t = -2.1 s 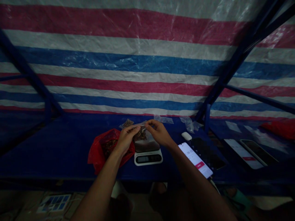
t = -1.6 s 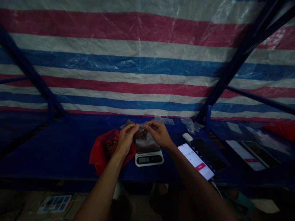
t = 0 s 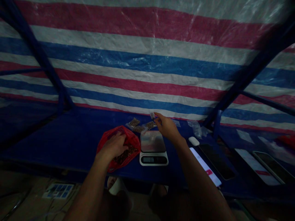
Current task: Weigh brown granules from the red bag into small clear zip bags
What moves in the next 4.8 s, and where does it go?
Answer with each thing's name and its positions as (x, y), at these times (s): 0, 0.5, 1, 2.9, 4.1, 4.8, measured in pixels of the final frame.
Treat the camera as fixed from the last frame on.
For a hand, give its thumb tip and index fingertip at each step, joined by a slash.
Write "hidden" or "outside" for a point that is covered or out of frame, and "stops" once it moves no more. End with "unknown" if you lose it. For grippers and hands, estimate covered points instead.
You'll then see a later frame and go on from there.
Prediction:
small clear zip bag filled with brown granules: (153, 117) (146, 117) stops
red plastic bag of brown granules: (119, 147) (118, 147) (116, 149) (117, 142) stops
left hand: (126, 147)/(127, 142) (126, 146)/(126, 138) (115, 134)/(119, 133) (122, 140)/(124, 140) (122, 140)/(124, 136) (130, 138)/(129, 137)
right hand: (155, 120)/(153, 113) (133, 125)/(135, 127) (126, 145)/(123, 151) (126, 139)/(124, 139) (132, 134)/(129, 134) (157, 132)/(153, 134)

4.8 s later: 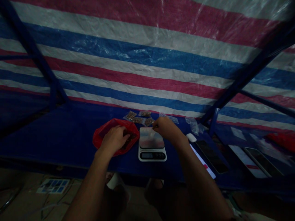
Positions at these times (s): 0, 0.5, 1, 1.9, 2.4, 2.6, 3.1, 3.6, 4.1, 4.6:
right hand: (156, 128)/(152, 130) (155, 129)/(152, 129) (152, 129)/(152, 130) (146, 128)/(143, 130) (155, 124)/(150, 124) (158, 121)/(154, 119) (161, 121)/(157, 120) (161, 121)/(157, 120) (158, 123)/(155, 121) (160, 128)/(156, 125)

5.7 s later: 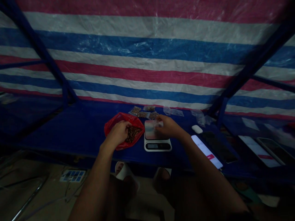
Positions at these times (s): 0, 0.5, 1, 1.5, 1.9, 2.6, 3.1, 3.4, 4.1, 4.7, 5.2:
left hand: (126, 129)/(132, 126) (131, 131)/(132, 129) (132, 128)/(135, 126) (138, 126)/(140, 124) (147, 123)/(148, 119) (155, 120)/(158, 117) (128, 134)/(131, 132) (126, 131)/(130, 131) (132, 134)/(135, 132) stops
right hand: (156, 127)/(154, 120) (171, 145)/(177, 148) (168, 146)/(174, 149) (166, 145)/(175, 150) (167, 143)/(176, 148) (167, 124)/(169, 129) (132, 134)/(132, 130) (135, 130)/(133, 130) (153, 121)/(152, 119) (156, 123)/(153, 121) (158, 121)/(155, 121)

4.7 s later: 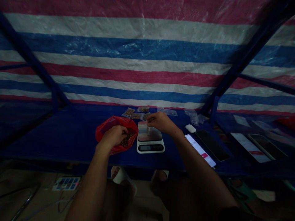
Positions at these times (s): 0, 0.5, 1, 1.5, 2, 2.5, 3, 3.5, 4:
small clump of brown granules: (150, 127) (150, 127) (150, 127) (150, 127) (150, 127) (149, 125) (144, 123) (147, 126) (147, 126)
left hand: (125, 136)/(128, 135) (124, 135)/(128, 134) (135, 127)/(137, 127) (150, 122)/(154, 122) (151, 122)/(154, 118) (145, 120)/(151, 116) (147, 126)/(147, 118) (149, 129)/(148, 122) (122, 137)/(123, 135)
right hand: (149, 125)/(145, 122) (150, 123)/(148, 122) (156, 132)/(156, 137) (156, 122)/(154, 123) (153, 121)/(149, 124) (154, 124)/(150, 125) (153, 121)/(150, 120) (150, 121)/(147, 122) (178, 124)/(179, 129)

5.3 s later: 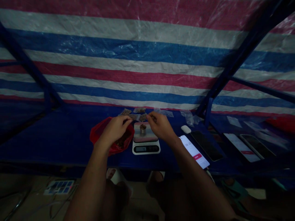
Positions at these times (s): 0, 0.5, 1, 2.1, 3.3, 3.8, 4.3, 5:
right hand: (146, 117)/(145, 121) (120, 139)/(122, 135) (123, 133)/(120, 134) (141, 123)/(140, 122) (144, 124)/(145, 124) (143, 123)/(145, 122) (147, 121)/(146, 120) (149, 119)/(147, 120)

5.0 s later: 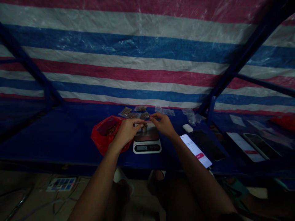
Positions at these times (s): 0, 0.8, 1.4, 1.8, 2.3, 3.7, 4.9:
left hand: (143, 125)/(147, 122) (136, 134)/(139, 131) (138, 121)/(139, 117) (139, 122)/(140, 120) (141, 124)/(142, 121) (140, 128)/(143, 126) (130, 121)/(130, 115)
right hand: (150, 118)/(148, 118) (150, 119)/(148, 119) (149, 123)/(145, 122) (146, 124)/(142, 125) (148, 122)/(144, 121) (149, 121)/(145, 120) (163, 105)/(162, 105)

